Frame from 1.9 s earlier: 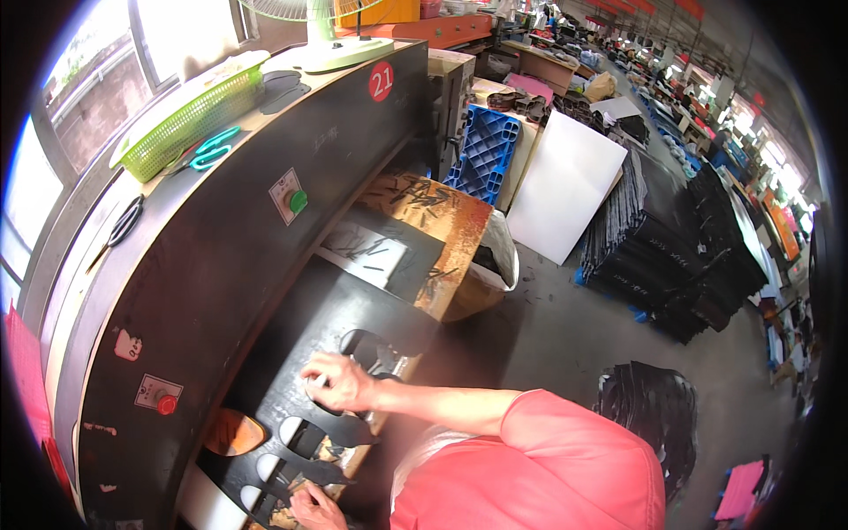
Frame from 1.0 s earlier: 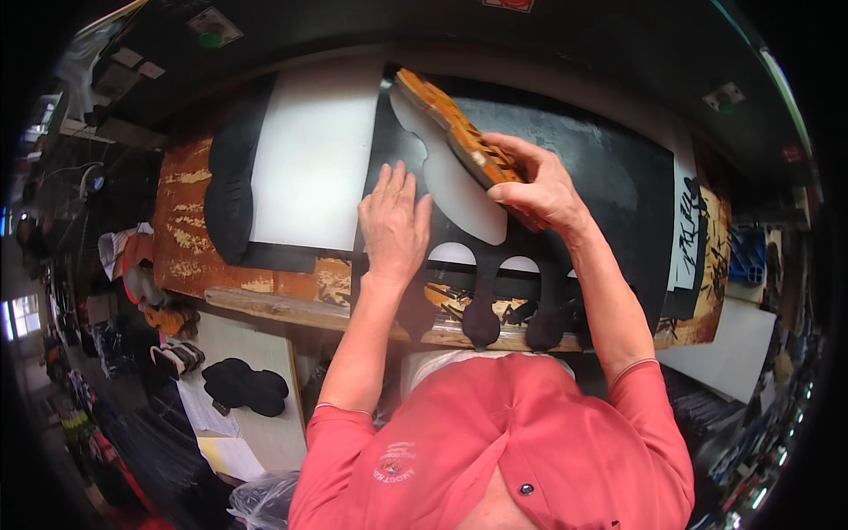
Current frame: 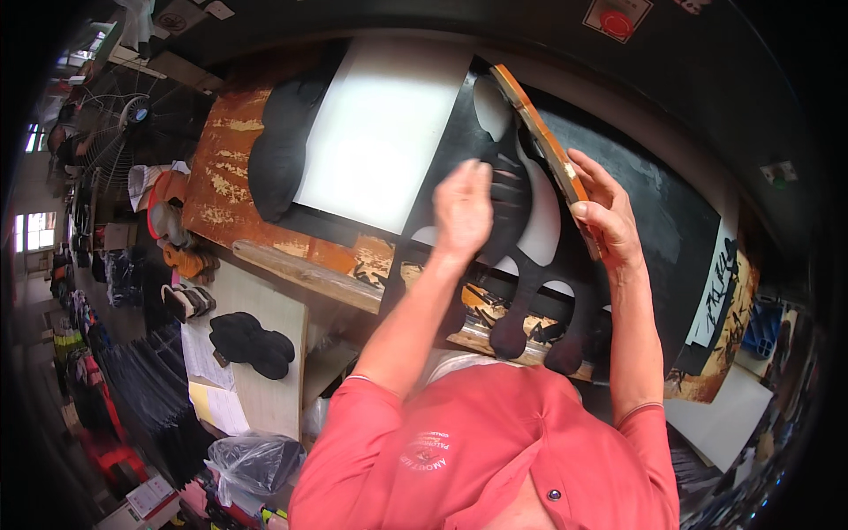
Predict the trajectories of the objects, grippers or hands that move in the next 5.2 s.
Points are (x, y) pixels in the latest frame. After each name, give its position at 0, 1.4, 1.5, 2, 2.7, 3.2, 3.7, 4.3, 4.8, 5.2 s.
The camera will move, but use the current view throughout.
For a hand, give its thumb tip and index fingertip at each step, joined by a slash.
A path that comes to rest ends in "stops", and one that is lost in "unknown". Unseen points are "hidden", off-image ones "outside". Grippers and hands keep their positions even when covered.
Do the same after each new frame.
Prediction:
orange sole-shaped cutting die: (550, 152) (545, 152) (544, 149) (562, 166) (548, 160) (554, 164) hidden hidden hidden (523, 168)
black slotted rubber sole piece: (504, 185) (273, 148) stops
worn sliding press table with white cutting board: (457, 232) (457, 232) (457, 232) (457, 232) (457, 232) (523, 259) (539, 283) (546, 300) (543, 296) (511, 287)
left hand: (478, 166)/(484, 183) (377, 149)/(362, 124) (472, 181)/(453, 139) (451, 162)/(432, 124) (456, 151)/(438, 120) (512, 313)/(506, 315) (514, 294)/(500, 297) (517, 272)/(499, 273) (516, 270)/(501, 271) (491, 304)/(476, 308)
right hand: (578, 208)/(567, 153) (573, 203)/(566, 147) (576, 205)/(567, 149) (572, 245)/(582, 188) (566, 234)/(568, 187) (568, 240)/(609, 199) (734, 316)/(729, 315) (640, 323)/(642, 325) (623, 311)/(629, 310) (557, 267)/(584, 251)

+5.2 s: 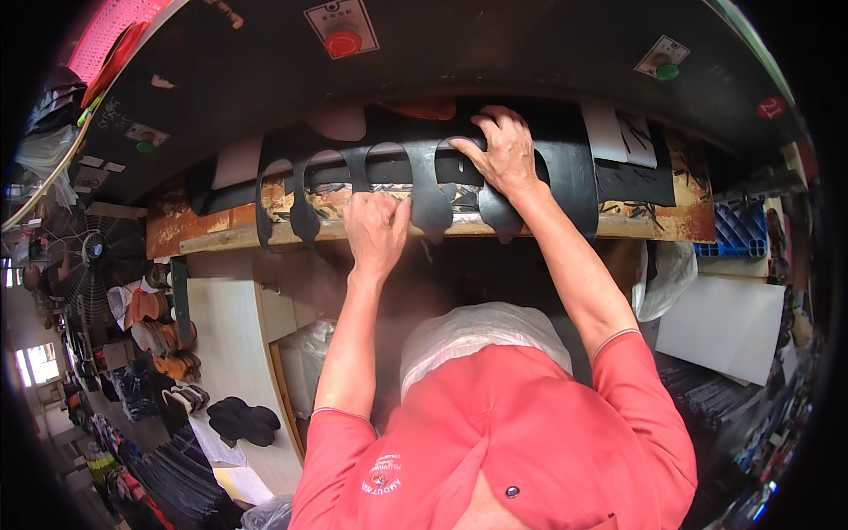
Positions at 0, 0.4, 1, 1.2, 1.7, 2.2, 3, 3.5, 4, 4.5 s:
orange sole-shaped cutting die: (417, 107) (417, 107) (417, 107) (417, 107) (419, 100) (426, 86) (426, 70) (417, 71) (457, 65) (453, 93)
black slotted rubber sole piece: hidden hidden hidden hidden hidden (426, 106) (156, 179) (215, 183) (198, 196) (198, 196)
worn sliding press table with white cutting board: (424, 185) (399, 183) (386, 187) (379, 182) (375, 173) stops
left hand: (407, 204)/(395, 214) (408, 226)/(397, 232) (410, 230)/(399, 235) (405, 231)/(395, 234) (375, 136)/(365, 111) (427, 107)/(424, 100) (126, 152)/(129, 145) (195, 179)/(186, 181) (348, 131)/(334, 105) (341, 128)/(332, 106)
right hand: (456, 145)/(474, 121) (457, 164)/(468, 131) (458, 162)/(468, 128) (446, 153)/(460, 113) (404, 98)/(403, 73) (415, 72)/(414, 62) (423, 68)/(417, 62) (418, 75)/(416, 62) (469, 101)/(461, 63) (482, 129)/(463, 90)

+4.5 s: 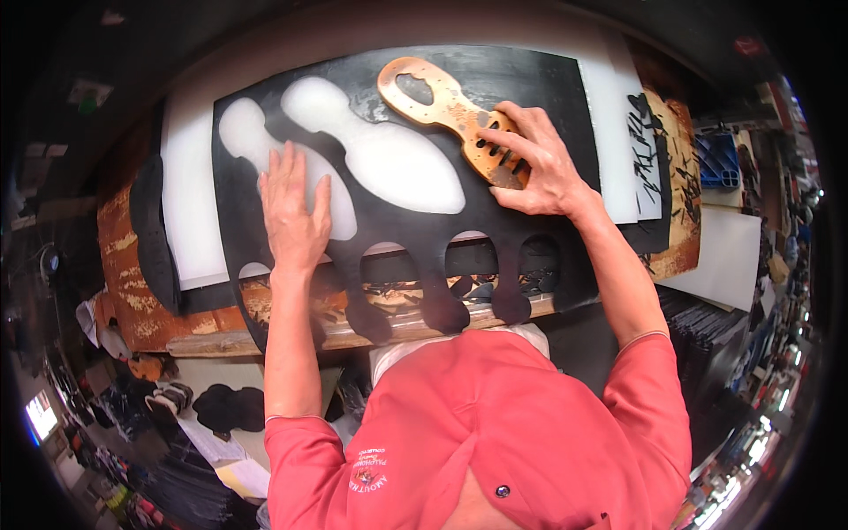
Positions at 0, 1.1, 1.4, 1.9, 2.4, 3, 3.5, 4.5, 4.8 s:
orange sole-shaped cutting die: (461, 122) (488, 167) (488, 167) (488, 167) (488, 167) (388, 159) (405, 169) (416, 167) (422, 163)
worn sliding press table with white cutting board: (404, 232) (452, 235) (461, 243) (457, 237) (411, 233) (377, 212) stops
left hand: (319, 180)/(300, 151) (417, 273)/(411, 280) (411, 255)/(403, 267) (409, 254)/(399, 261) (387, 283)/(378, 288) (361, 188)/(336, 156) (422, 220)/(385, 171) (156, 270)/(149, 268) (168, 252)/(153, 252)
right hand: (502, 182)/(483, 134) (685, 157)/(679, 151) (601, 222)/(598, 222) (599, 217)/(596, 219) (565, 226)/(563, 227) (436, 212)/(414, 158) (440, 217)/(433, 168) (443, 233)/(433, 184) (447, 234)/(438, 178)

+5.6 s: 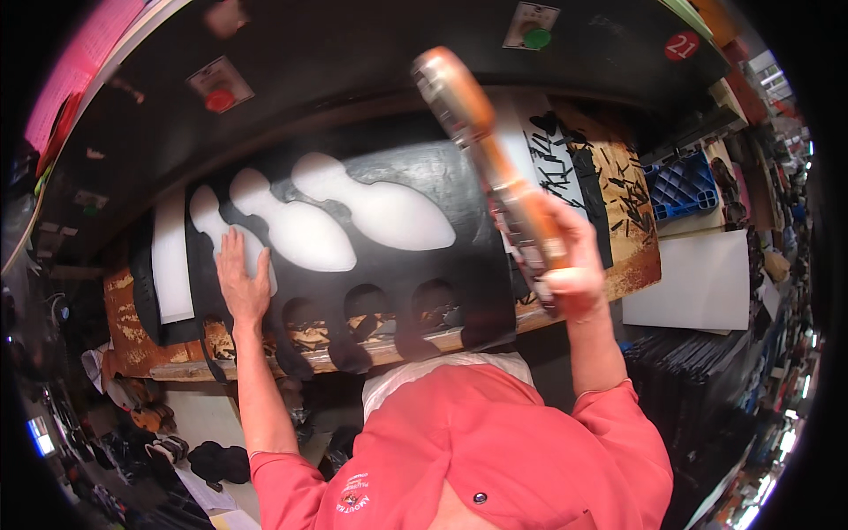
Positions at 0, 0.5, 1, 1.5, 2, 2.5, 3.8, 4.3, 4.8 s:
orange sole-shaped cutting die: (497, 172) (559, 179) (443, 185) (445, 208) (447, 191) (527, 165) (562, 218) stops
black rubber sheet with cutouts: (364, 252) (364, 252) (364, 252) (364, 252) (364, 252) (363, 275) (363, 281) (356, 287) (423, 289)
left hand: (263, 252)/(239, 231) (255, 256)/(234, 235) (250, 258)/(231, 237) (249, 258)/(231, 237) (258, 256)/(235, 235) (272, 295)/(234, 276) (217, 257)/(198, 233) (160, 195)/(150, 193) (171, 218)/(163, 219)
right hand: (549, 276)/(510, 189) (605, 179)/(557, 162) (471, 243)/(485, 186) (532, 138)/(529, 137) (469, 256)/(470, 193) (534, 221)/(535, 173) (423, 183)/(446, 152) (484, 126)/(504, 111) (678, 265)/(686, 264)

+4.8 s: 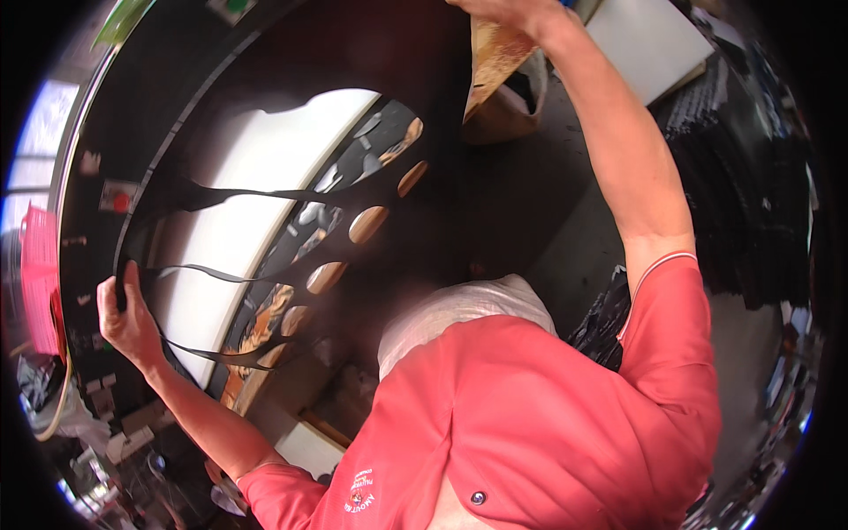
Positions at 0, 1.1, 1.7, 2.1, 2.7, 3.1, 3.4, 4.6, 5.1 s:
black rubber sheet with cutouts: (325, 199) (504, 251) (670, 187) (689, 312) (616, 365) (616, 365) (616, 365) (670, 369) (713, 346)
left hand: (129, 269)/(126, 274) (518, 191)/(515, 186) (799, 187)/(793, 170) (728, 431)/(729, 432) (584, 422)/(582, 415) (652, 348)/(645, 344) (681, 271)/(678, 268) (711, 237)/(707, 237) (717, 236)/(713, 236)
right hand: outside (611, 340)/(612, 345) (768, 348)/(767, 348) (730, 455)/(732, 453) (496, 440)/(495, 437) (602, 370)/(602, 367) (645, 331)/(644, 330) (664, 344)/(663, 354) (682, 353)/(677, 357)

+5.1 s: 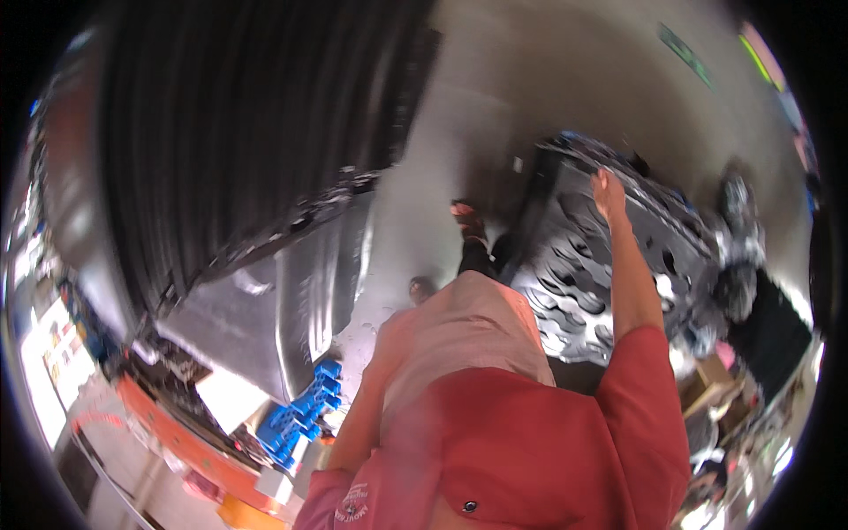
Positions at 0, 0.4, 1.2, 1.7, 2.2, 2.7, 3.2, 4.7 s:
uncut black rubber sheet: (232, 318) (232, 318) (232, 318) (189, 289) (174, 305) (149, 319) (147, 319) (206, 336)
left hand: (416, 321)/(417, 312) (305, 336)/(302, 329) (260, 354)/(263, 359) (258, 357)/(269, 364) (236, 360)/(250, 361) (204, 348)/(215, 340) (199, 351)/(206, 339) (208, 294)/(230, 263)
right hand: (593, 174)/(599, 175) (435, 243)/(434, 234) (242, 282)/(228, 274) (243, 299)/(230, 287) (242, 301)/(232, 290) (200, 354)/(211, 339) (208, 338)/(213, 331) (221, 509)/(222, 506)

